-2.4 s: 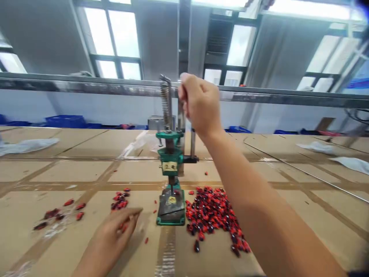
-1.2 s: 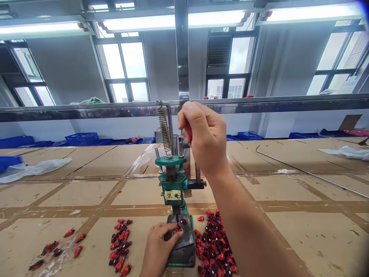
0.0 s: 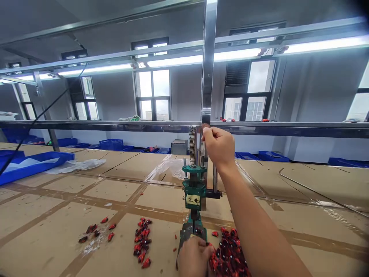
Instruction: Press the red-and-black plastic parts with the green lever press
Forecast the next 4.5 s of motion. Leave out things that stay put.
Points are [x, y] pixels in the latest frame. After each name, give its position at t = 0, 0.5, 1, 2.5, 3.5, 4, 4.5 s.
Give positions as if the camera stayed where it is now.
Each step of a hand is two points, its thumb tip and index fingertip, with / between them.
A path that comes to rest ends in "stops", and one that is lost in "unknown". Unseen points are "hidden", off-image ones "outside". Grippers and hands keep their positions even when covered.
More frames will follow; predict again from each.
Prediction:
metal press lever with red knob: [215, 172] [217, 172] [221, 174] [218, 234] [222, 231] [192, 198] [212, 170]
red-and-black plastic part: hidden hidden [180, 232] [195, 235] [194, 240] hidden hidden
left hand: [206, 250]/[204, 252] [150, 220]/[147, 221] [186, 232]/[186, 226] [192, 240]/[193, 239] [194, 244]/[195, 236] [191, 240]/[193, 246] [157, 231]/[152, 234]
right hand: [207, 131]/[204, 146] [210, 129]/[205, 143] [211, 129]/[207, 143] [194, 266]/outside [209, 239]/[219, 233] [187, 205]/[190, 234] [205, 130]/[217, 151]

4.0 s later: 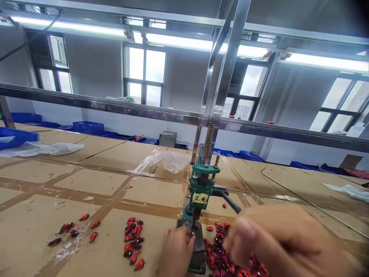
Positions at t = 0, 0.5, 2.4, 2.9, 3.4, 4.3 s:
metal press lever with red knob: [232, 205] [250, 171] hidden hidden [258, 176] [258, 175]
left hand: [191, 238]/[192, 243] [153, 229]/[147, 232] [193, 235]/[191, 233] [201, 243]/[198, 248] unknown
right hand: [234, 217]/[232, 252] [246, 121]/[257, 149] unknown

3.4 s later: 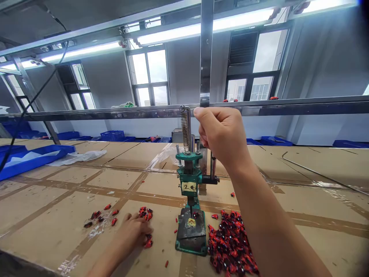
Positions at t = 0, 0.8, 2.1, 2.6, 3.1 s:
metal press lever with red knob: [213, 158] [214, 158] hidden [228, 166] [223, 163]

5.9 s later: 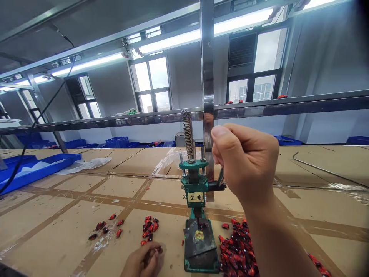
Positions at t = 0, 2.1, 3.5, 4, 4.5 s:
metal press lever with red knob: [221, 173] hidden [222, 163] [220, 172] [218, 183]
right hand: [218, 127]/[226, 164] [232, 178]/[237, 219] [215, 122]/[220, 149] unknown

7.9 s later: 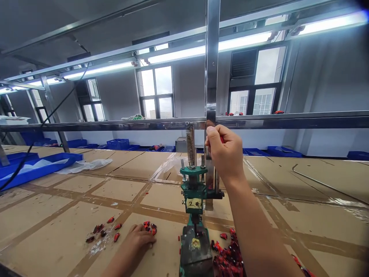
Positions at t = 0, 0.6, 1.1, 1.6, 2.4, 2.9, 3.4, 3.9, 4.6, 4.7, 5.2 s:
metal press lever with red knob: [216, 171] [217, 173] hidden hidden [222, 185] [221, 182] hidden hidden [217, 181] [219, 180] [213, 179]
left hand: [154, 243]/[158, 244] [196, 241]/[197, 237] [196, 243]/[196, 240] [201, 247]/[199, 248] [170, 235]/[173, 234] [195, 243]/[194, 240] [194, 245]/[194, 244] [199, 246]/[197, 248] [158, 232]/[164, 233] [165, 227]/[169, 228] [187, 240]/[186, 235]

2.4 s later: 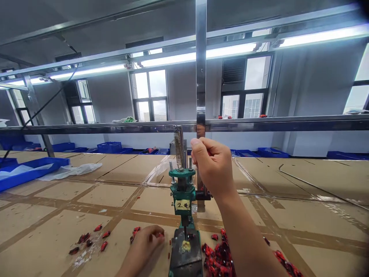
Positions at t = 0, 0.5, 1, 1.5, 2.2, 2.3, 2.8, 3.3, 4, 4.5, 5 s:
metal press lever with red knob: [206, 185] [205, 182] hidden hidden [202, 181] [204, 180] [198, 180] [199, 178] [197, 175] hidden hidden
red-and-black plastic part: hidden hidden hidden hidden hidden hidden [174, 240] [186, 239] stops
left hand: [161, 239]/[164, 238] [186, 246]/[185, 243] [186, 247]/[186, 246] [190, 248]/[188, 251] [149, 237]/[155, 237] [156, 231]/[160, 232] [178, 243]/[178, 238] [187, 242]/[187, 239] [186, 241]/[186, 239] [186, 244]/[186, 241] [189, 247]/[189, 248]

